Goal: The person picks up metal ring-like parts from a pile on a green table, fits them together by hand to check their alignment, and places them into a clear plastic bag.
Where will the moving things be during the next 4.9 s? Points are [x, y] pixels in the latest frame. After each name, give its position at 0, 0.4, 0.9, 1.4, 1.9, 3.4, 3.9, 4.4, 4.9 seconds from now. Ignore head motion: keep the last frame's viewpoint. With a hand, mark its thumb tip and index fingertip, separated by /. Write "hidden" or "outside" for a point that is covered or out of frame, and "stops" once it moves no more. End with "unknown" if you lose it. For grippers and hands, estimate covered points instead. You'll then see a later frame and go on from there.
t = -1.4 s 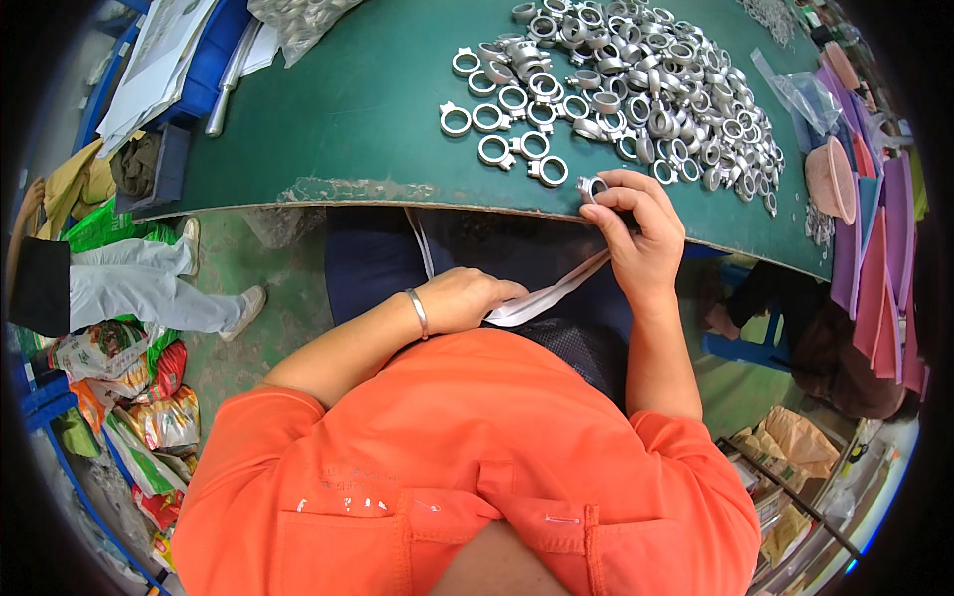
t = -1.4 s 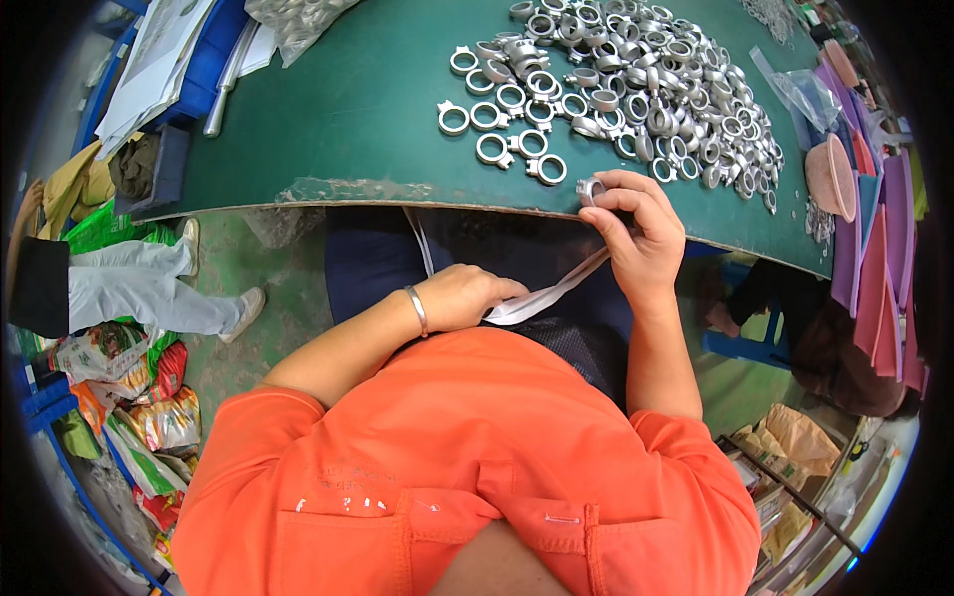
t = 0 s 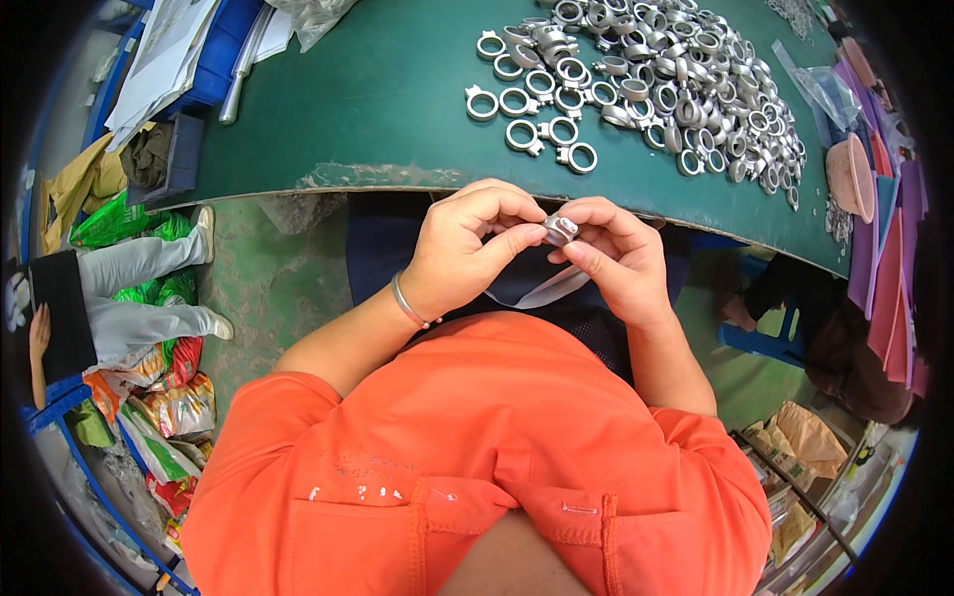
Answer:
silver metal ring: [581, 156] [581, 156] [578, 160] [593, 191] [573, 248] hidden hidden hidden hidden
silver metal ring: [522, 136] [522, 136] [522, 136] [565, 189] [550, 229] hidden hidden hidden hidden
left hand: [533, 235]/[540, 215] [547, 257]/[547, 237] [516, 203]/[517, 186] [546, 204]/[552, 189] [539, 237]/[544, 221] [534, 175]/[555, 43] [541, 166]/[550, 80] [521, 171]/[539, 97] [522, 164]/[543, 122]
right hand: [569, 246]/[560, 213] [570, 242]/[565, 222] [581, 179]/[587, 156] [600, 207]/[603, 192] [580, 246]/[566, 232] [544, 160]/[556, 98] [557, 155]/[558, 116] [530, 157]/[551, 102] [538, 162]/[553, 125]

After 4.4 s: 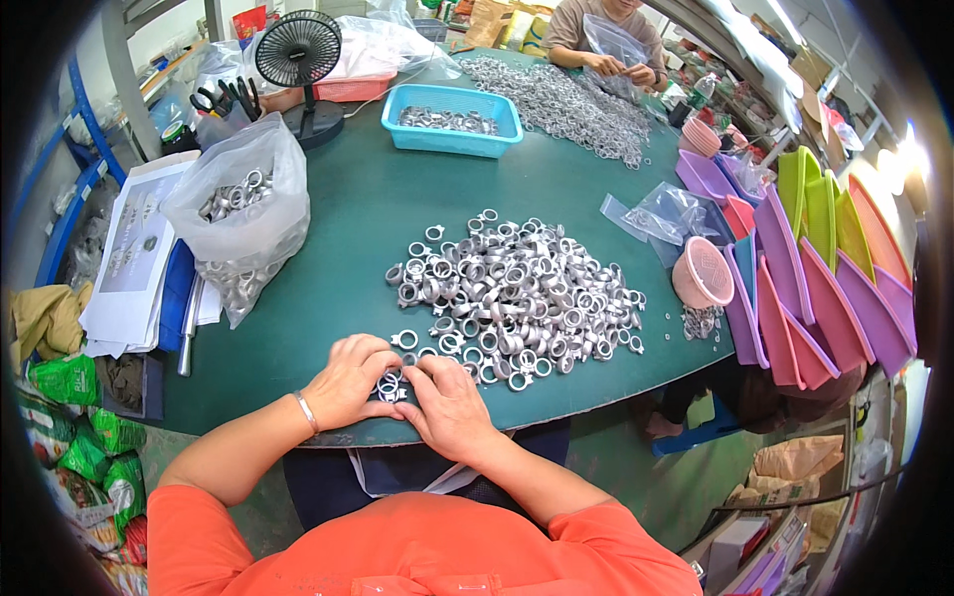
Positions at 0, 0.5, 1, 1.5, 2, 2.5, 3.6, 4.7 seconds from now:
silver metal ring: hidden hidden hidden [457, 414] [468, 419] [463, 445] hidden hidden
silver metal ring: hidden hidden hidden [438, 391] [438, 391] [438, 391] [450, 417] hidden
left hand: [400, 417]/[400, 362] [398, 414]/[406, 381] [388, 418]/[393, 376] [401, 378]/[397, 362] [380, 324]/[368, 296] [338, 283]/[333, 282] [345, 287]/[340, 287] [380, 321]/[371, 323]
right hand: [402, 408]/[407, 368] [408, 411]/[411, 385] [408, 407]/[414, 384] [507, 406]/[508, 404] [470, 435]/[478, 429] [470, 459]/[479, 437] [463, 408]/[455, 392] [438, 392]/[445, 366]

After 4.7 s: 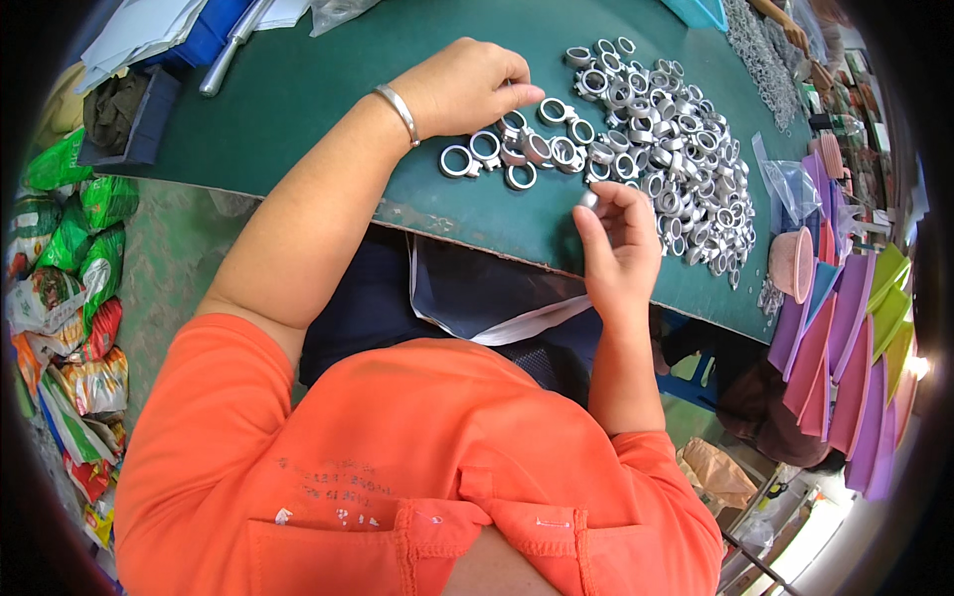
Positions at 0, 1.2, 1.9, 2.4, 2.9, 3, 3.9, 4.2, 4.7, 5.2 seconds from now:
silver metal ring: [599, 170] [565, 191] [559, 227] [556, 159] hidden hidden hidden hidden hidden hidden
silver metal ring: [537, 148] [537, 148] [537, 148] [537, 148] [537, 148] [537, 148] [561, 186] [568, 206] hidden hidden
silver metal ring: [513, 152] [513, 152] [513, 152] [513, 152] [513, 152] [513, 152] [513, 152] [513, 152] [513, 152] [540, 197]
left hand: [540, 95]/[516, 93] [516, 73]/[497, 72] [515, 70]/[495, 69] [521, 80]/[506, 79] [524, 82]/[512, 79] [518, 80]/[505, 76] [513, 73]/[496, 69] stops
right hand: [573, 213]/[593, 186] [545, 205]/[571, 193] [551, 249]/[598, 208] [581, 143]/[552, 134] [588, 30]/[574, 23] [541, 153]/[547, 119] [547, 210]/[606, 172] [561, 233]/[619, 184] [522, 214]/[519, 191] [537, 229]/[550, 217]

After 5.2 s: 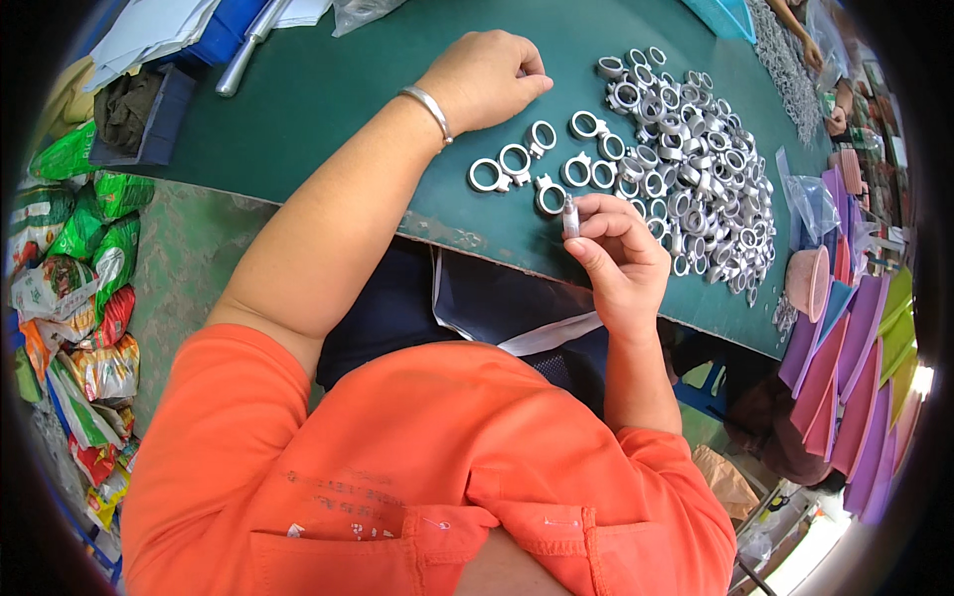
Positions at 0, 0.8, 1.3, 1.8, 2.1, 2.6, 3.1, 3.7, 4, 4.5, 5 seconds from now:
silver metal ring: [552, 198] [549, 198] [566, 256] hidden hidden hidden hidden hidden hidden hidden hidden
silver metal ring: [577, 171] [577, 171] [577, 171] [571, 188] [581, 218] [525, 291] hidden hidden hidden hidden hidden
silver metal ring: [602, 174] [602, 174] [602, 174] [602, 174] [602, 174] [602, 174] [560, 186] [602, 228] [604, 265] [555, 323] hidden
silver metal ring: [543, 136] [543, 136] [543, 136] [543, 136] [543, 136] [543, 136] [516, 159] [592, 209] [583, 256] [545, 320] hidden
silver metal ring: [514, 159] [514, 159] [514, 159] [514, 159] [514, 159] [514, 159] [487, 174] hidden hidden hidden hidden
silver metal ring: [486, 176] [486, 176] [486, 176] [486, 176] [486, 176] [486, 176] [486, 176] [486, 176] [486, 176] [486, 176] [491, 202]
silver metal ring: hidden hidden hidden hidden hidden hidden hidden hidden [645, 216] [645, 216] [587, 214]
right hand: [564, 245]/[578, 234] [545, 219]/[559, 205] [565, 274]/[581, 256] [553, 204]/[572, 190] [576, 241]/[590, 228] [559, 301]/[544, 307] [562, 204]/[577, 173] [610, 245]/[601, 196] [572, 270]/[578, 239] [546, 331]/[551, 312] [566, 221]/[587, 220]

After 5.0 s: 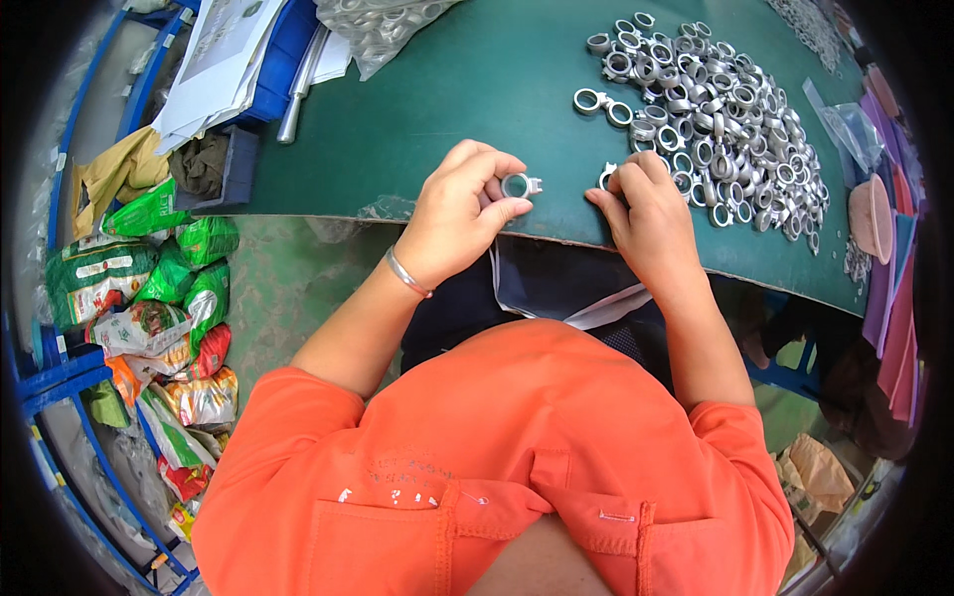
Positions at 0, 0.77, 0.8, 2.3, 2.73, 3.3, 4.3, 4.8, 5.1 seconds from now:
silver metal ring: [517, 186] [549, 209] [549, 208] [573, 223] [578, 228] [578, 263] hidden hidden hidden
silver metal ring: [610, 180] [576, 258] [568, 257] hidden hidden hidden hidden hidden hidden
silver metal ring: hidden hidden hidden [628, 195] [628, 195] [628, 195] [622, 198] [622, 209] [584, 264]
silver metal ring: hidden hidden hidden [653, 200] [653, 200] [653, 200] [666, 231] [664, 227] [650, 220]
left hand: [520, 204]/[520, 168] [543, 226]/[548, 185] [546, 228]/[550, 185] [554, 231]/[552, 203] [565, 244]/[558, 209] [563, 271]/[563, 256] [613, 218]/[614, 182] [589, 201]/[603, 193] [567, 256]/[580, 248]
right hand: [597, 193]/[616, 189] [633, 217]/[620, 206] [639, 194]/[632, 178] [580, 248]/[612, 210] [588, 254]/[621, 213] [598, 275]/[604, 261] [657, 254]/[675, 229] [666, 230]/[647, 200] [652, 234]/[636, 196]

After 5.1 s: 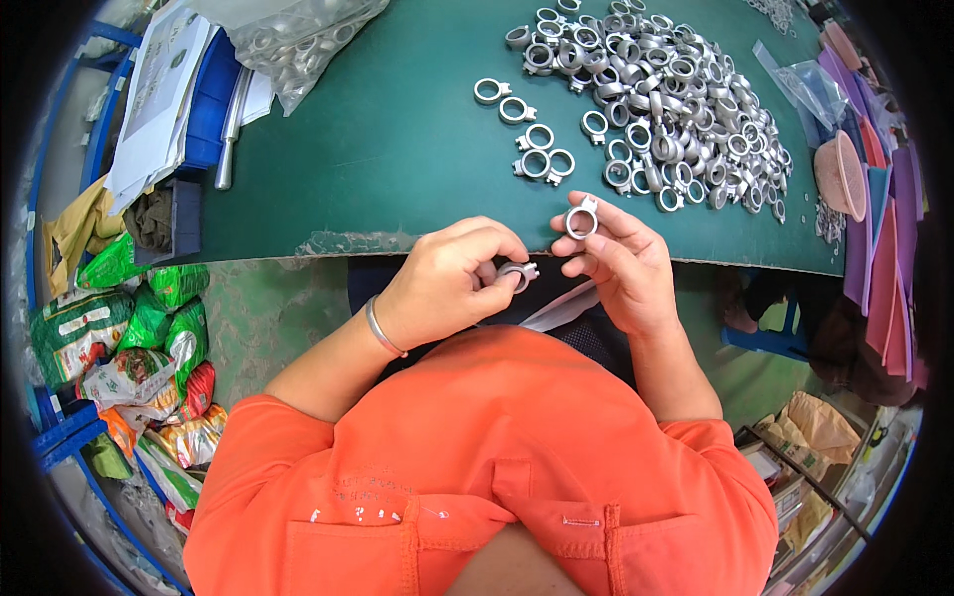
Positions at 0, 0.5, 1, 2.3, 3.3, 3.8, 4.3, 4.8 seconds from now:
silver metal ring: [581, 221] [558, 239] [555, 248] outside hidden hidden hidden hidden
silver metal ring: [559, 162] [559, 162] [559, 162] [570, 185] [568, 231] [514, 287] hidden hidden
silver metal ring: [534, 162] [534, 162] [534, 162] [534, 162] [534, 162] [534, 162] [579, 216] [579, 237]
silver metal ring: [538, 137] [538, 137] [538, 137] [538, 137] [538, 137] [538, 137] [529, 195] [536, 217]
left hand: [505, 266]/[517, 257] [547, 250]/[549, 224] [534, 240]/[543, 226] outside [559, 270]/[552, 218] [506, 255]/[519, 238] [521, 212]/[532, 181] [511, 213]/[527, 202]
right hand: [592, 231]/[572, 193] [580, 244]/[558, 215] [549, 272]/[579, 217] [569, 199]/[572, 183] [571, 256]/[598, 219] [561, 259]/[555, 242] [583, 237]/[592, 227] [583, 263]/[595, 208]

